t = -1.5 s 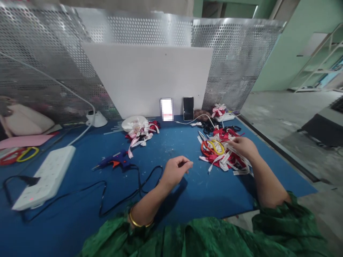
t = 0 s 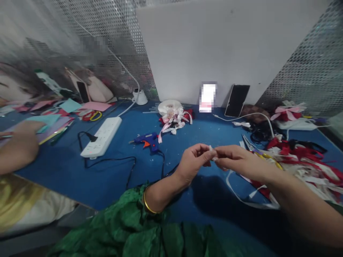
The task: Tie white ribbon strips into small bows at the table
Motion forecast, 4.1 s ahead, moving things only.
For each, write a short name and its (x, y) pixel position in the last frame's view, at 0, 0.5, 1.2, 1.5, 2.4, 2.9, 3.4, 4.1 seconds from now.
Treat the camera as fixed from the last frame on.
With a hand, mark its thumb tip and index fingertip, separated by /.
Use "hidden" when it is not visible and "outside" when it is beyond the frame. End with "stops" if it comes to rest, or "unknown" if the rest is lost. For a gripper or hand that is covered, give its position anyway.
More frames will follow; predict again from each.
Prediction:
white ribbon strip: (232, 187) (241, 177) (236, 178) (238, 178) (244, 171) (237, 173) (235, 170) (254, 142)
left hand: (217, 151)/(214, 153) (209, 147)/(206, 148) (219, 156)/(216, 159) (216, 157)/(218, 159) (218, 157)/(221, 164) (218, 154)/(219, 157) (221, 156)/(223, 162) (259, 149)/(266, 159)
right hand: (215, 162)/(220, 168) (221, 147)/(223, 152) (216, 152)/(218, 158) (217, 151)/(221, 158) (224, 144)/(229, 150) (219, 148)/(222, 155) (217, 149)/(219, 153) (238, 135)/(227, 126)

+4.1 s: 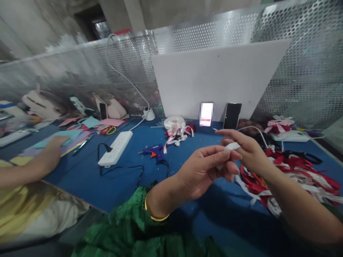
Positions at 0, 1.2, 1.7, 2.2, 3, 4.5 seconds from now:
white ribbon strip: (233, 147) (218, 136) (221, 140) (231, 151) (240, 150) (212, 129)
left hand: (228, 150)/(235, 157) (209, 130)/(203, 110) (214, 137)/(210, 115) (218, 143)/(217, 120) (229, 165)/(241, 149) (212, 131)/(205, 111)
right hand: (225, 143)/(217, 137) (223, 144)/(224, 149) (226, 147)/(224, 140) (234, 153)/(224, 148) (242, 141)/(237, 140) (224, 143)/(220, 144)

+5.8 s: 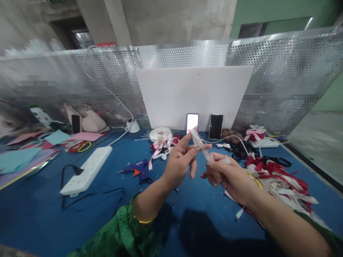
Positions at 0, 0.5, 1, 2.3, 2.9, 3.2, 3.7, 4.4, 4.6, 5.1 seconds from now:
white ribbon strip: (200, 143) (198, 142) (208, 150) (213, 152) (216, 155) (217, 157) (215, 159) (211, 153) (210, 151) (211, 150)
left hand: (200, 148)/(194, 127) (200, 147)/(194, 128) (207, 155)/(205, 136) (216, 163)/(213, 146) (214, 169)/(219, 154) (217, 170)/(222, 154) (217, 167)/(217, 148) (212, 160)/(212, 142) (211, 158)/(210, 141) (213, 163)/(214, 147)
right hand: (208, 162)/(217, 172) (208, 165)/(207, 160) (215, 160)/(212, 163) (216, 156)/(213, 161) (212, 160)/(214, 146) (211, 161)/(206, 152) (215, 154)/(211, 156) (217, 148)/(220, 151) (221, 149)/(222, 151) (212, 162)/(207, 163)

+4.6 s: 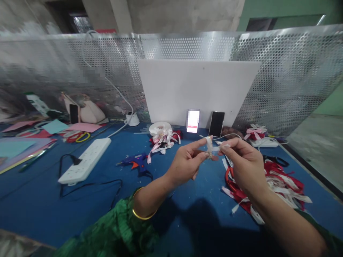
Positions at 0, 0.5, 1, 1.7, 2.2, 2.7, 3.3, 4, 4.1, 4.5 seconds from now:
white ribbon strip: (211, 148) (212, 146) (214, 146) (217, 157) (212, 153) (213, 151) (208, 156) (199, 183) (199, 184) (199, 179)
left hand: (211, 155)/(211, 138) (212, 160)/(214, 144) (211, 161)/(214, 145) (217, 165)/(220, 149) (214, 159)/(217, 142) (215, 159)/(217, 143) (211, 162)/(213, 150) (198, 180)/(205, 176) (195, 173)/(205, 176) (193, 169)/(206, 178)
right hand: (222, 146)/(223, 148) (212, 158)/(207, 159) (214, 155)/(214, 156) (211, 159)/(206, 155) (212, 158)/(209, 154) (213, 151)/(215, 155) (213, 156)/(212, 159) (204, 181)/(204, 184) (205, 183)/(203, 185) (201, 192)/(195, 189)

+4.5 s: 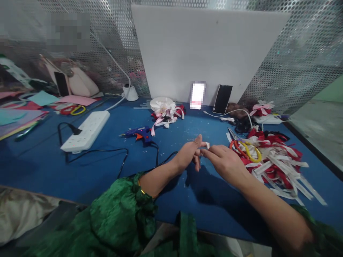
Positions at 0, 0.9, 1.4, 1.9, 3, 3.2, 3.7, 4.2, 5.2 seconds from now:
white ribbon strip: (206, 146) (206, 148) (209, 146) (210, 150) (212, 150) (210, 146) (206, 146) (208, 147) (208, 152)
left hand: (202, 135)/(211, 146) (207, 144)/(209, 147) (205, 143)/(206, 147) (209, 147)/(208, 149) (213, 152)/(211, 152) (210, 148)/(208, 148) (208, 146)/(205, 146) (209, 147)/(207, 149) (209, 154)/(209, 155)
right hand: (208, 157)/(202, 155) (214, 148)/(211, 152) (214, 145)/(213, 147) (215, 147)/(213, 149) (214, 146)/(213, 149) (214, 144)/(212, 141) (210, 151)/(209, 153) (214, 149)/(214, 149) (212, 148)/(212, 150)

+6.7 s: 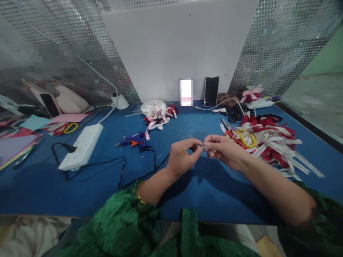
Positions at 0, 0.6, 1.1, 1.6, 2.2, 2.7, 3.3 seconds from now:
right hand: (203, 144)/(205, 145) (206, 142)/(204, 145) (204, 142)/(204, 146) (204, 143)/(207, 148) (205, 144)/(203, 140) (205, 148)/(201, 150) (209, 147)/(207, 150)

